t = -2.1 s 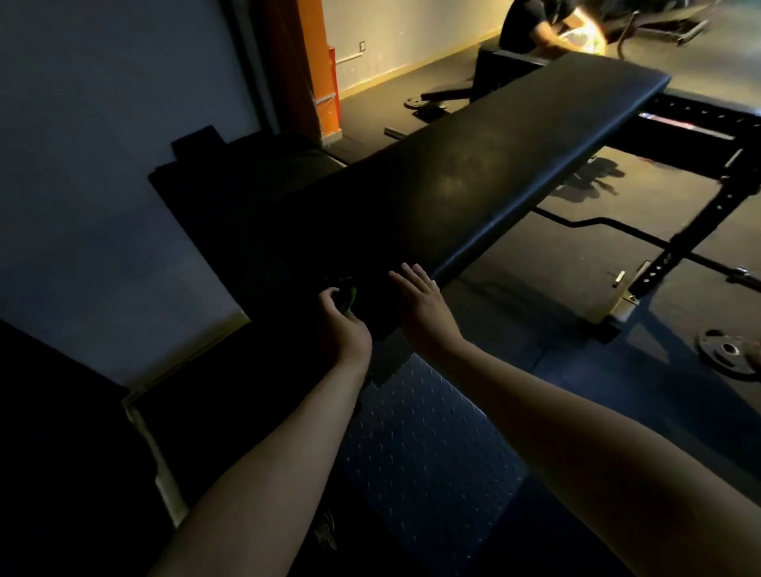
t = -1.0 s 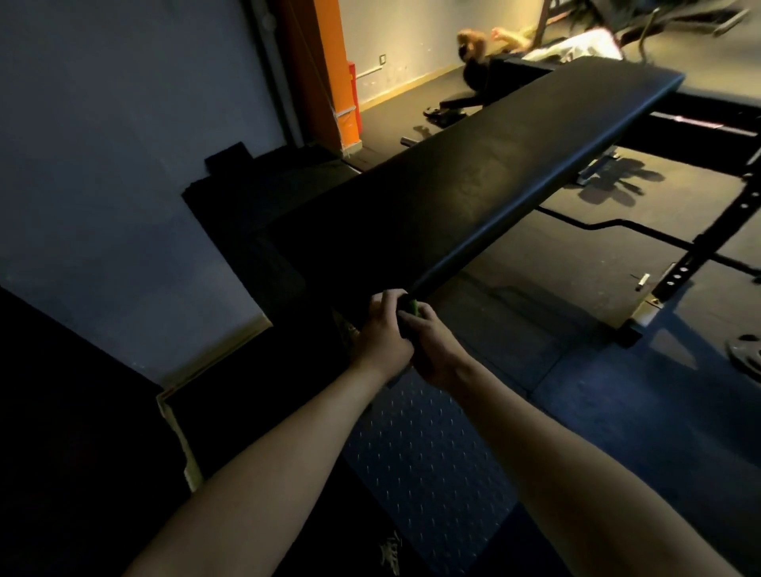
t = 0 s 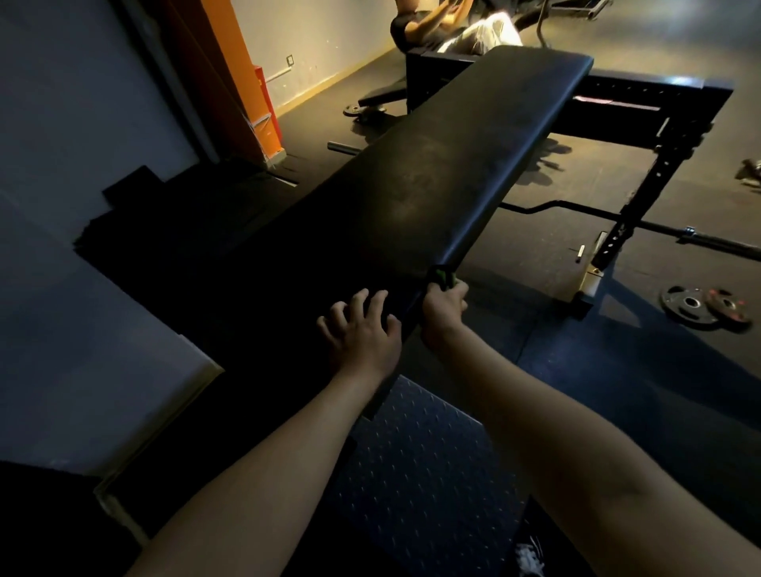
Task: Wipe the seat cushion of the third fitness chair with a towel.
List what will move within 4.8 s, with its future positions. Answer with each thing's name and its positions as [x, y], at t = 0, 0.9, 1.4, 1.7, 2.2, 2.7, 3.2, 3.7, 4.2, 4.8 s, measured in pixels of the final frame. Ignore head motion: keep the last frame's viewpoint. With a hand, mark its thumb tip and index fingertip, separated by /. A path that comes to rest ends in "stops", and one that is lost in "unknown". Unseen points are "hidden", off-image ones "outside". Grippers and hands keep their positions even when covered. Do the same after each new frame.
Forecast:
green and dark gray towel: [441, 281] [479, 235] [447, 296] [450, 247] [482, 244] [461, 258] [446, 224] [474, 185] [453, 249] [492, 211]
left hand: [390, 314]/[380, 290] [420, 275]/[405, 256] [413, 276]/[405, 259] [411, 276]/[405, 260] [431, 255]/[417, 241] [442, 258]/[422, 240] [441, 261]/[422, 241] [443, 258]/[425, 237] [444, 257]/[429, 231] [471, 221]/[454, 203]
right hand: [431, 284]/[445, 279] [464, 237]/[471, 235] [438, 309]/[438, 289] [449, 253]/[449, 238] [472, 253]/[476, 233] [455, 262]/[451, 249] [454, 232]/[448, 215] [474, 198]/[466, 181] [459, 254]/[448, 244] [484, 224]/[485, 210]

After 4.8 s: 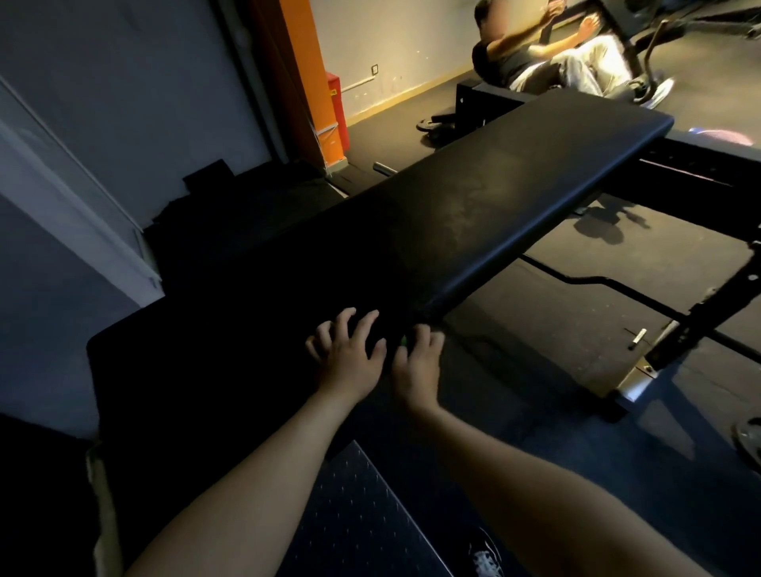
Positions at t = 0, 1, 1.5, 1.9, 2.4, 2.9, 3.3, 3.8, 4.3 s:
green and dark gray towel: [411, 331] [479, 264] [444, 305] [452, 267] [476, 250] [475, 271] [511, 237] [497, 263] [488, 274]
left hand: [381, 339]/[371, 310] [413, 321]/[403, 295] [413, 314]/[407, 290] [413, 316]/[404, 287] [437, 299]/[424, 275] [460, 284]/[450, 253] stops
right hand: [397, 345]/[403, 328] [471, 273]/[473, 267] [434, 310]/[431, 302] [436, 282]/[437, 270] [476, 264]/[468, 240] [466, 291]/[464, 262] [508, 245]/[513, 222] [493, 278]/[495, 250] [481, 289]/[477, 276]

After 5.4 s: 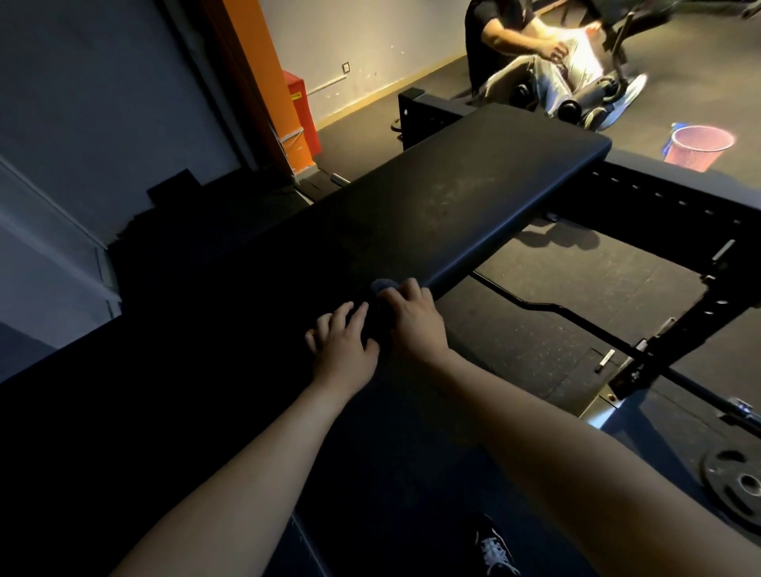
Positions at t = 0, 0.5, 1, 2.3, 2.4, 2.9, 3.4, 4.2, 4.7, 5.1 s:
green and dark gray towel: [385, 293] [445, 250] [430, 273] [459, 255] [458, 249] [532, 198] [498, 226] [532, 186] [496, 212] [556, 175]
left hand: [369, 335]/[360, 298] [393, 316]/[382, 284] [392, 315]/[380, 284] [429, 285]/[418, 247] [438, 281]/[423, 243] [471, 258]/[460, 224] [478, 252]/[466, 219] [480, 241]/[460, 212] [488, 234]/[474, 206] [522, 213]/[514, 184]
right hand: [385, 319]/[382, 289] [444, 267]/[448, 241] [441, 294]/[435, 261] [446, 270]/[443, 253] [450, 265]/[448, 248] [535, 211]/[535, 189] [493, 240]/[488, 221] [520, 198]/[521, 181] [490, 229]/[482, 215] [554, 188]/[549, 171]

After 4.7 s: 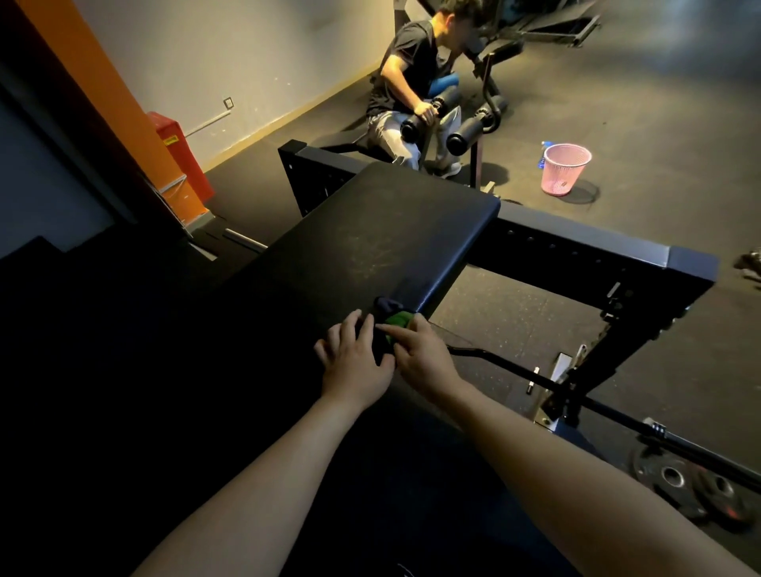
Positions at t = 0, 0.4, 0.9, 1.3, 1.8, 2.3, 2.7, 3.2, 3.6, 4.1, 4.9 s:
green and dark gray towel: [395, 316] [453, 253] [447, 265] [490, 213] [482, 221] [487, 221] [499, 201] [494, 195] [518, 247] [729, 379] outside
left hand: [390, 348]/[369, 311] [424, 309]/[410, 274] [438, 295]/[420, 261] [452, 276]/[435, 245] [467, 255]/[458, 222] [469, 255]/[459, 222] [471, 253]/[458, 221] [471, 252]/[458, 220] [495, 252]/[484, 225] [715, 374]/[716, 374] outside
right hand: [392, 340]/[380, 320] [453, 268]/[445, 248] [442, 286]/[430, 265] [489, 229]/[480, 208] [482, 231]/[473, 213] [487, 232]/[478, 214] [505, 213]/[497, 194] [500, 207]/[490, 191] [524, 244]/[524, 231] [758, 373]/[737, 369] outside

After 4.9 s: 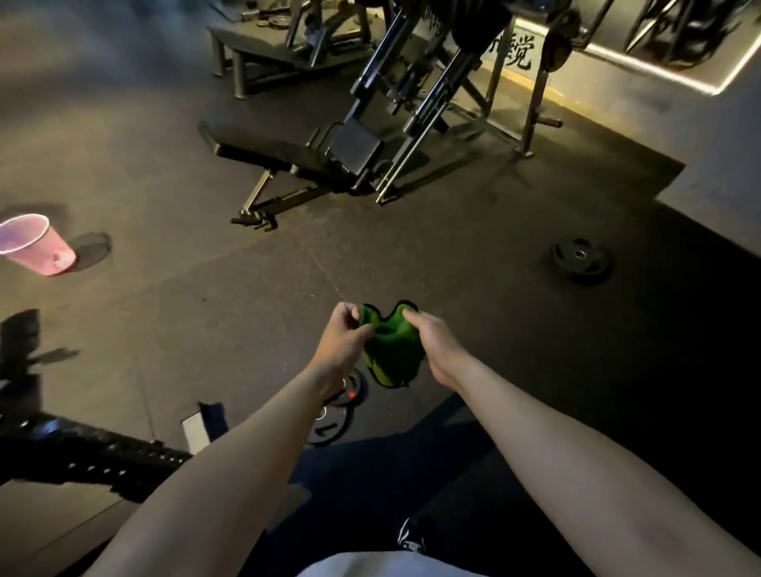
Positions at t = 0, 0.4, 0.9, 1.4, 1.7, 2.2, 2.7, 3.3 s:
green and dark gray towel: [391, 343] [378, 260] [315, 157] [228, 122] [164, 119] [7, 115] outside [3, 228]
left hand: [368, 336]/[359, 323] [356, 242]/[363, 241] [306, 164]/[308, 164] [223, 113]/[221, 120] [154, 106]/[154, 114] outside/[0, 110] outside outside
right hand: [403, 312]/[394, 318] [388, 220]/[382, 220] [326, 147]/[319, 146] [224, 115]/[217, 117] [154, 109]/[146, 112] [11, 108]/[4, 107] outside [8, 227]/[7, 226]

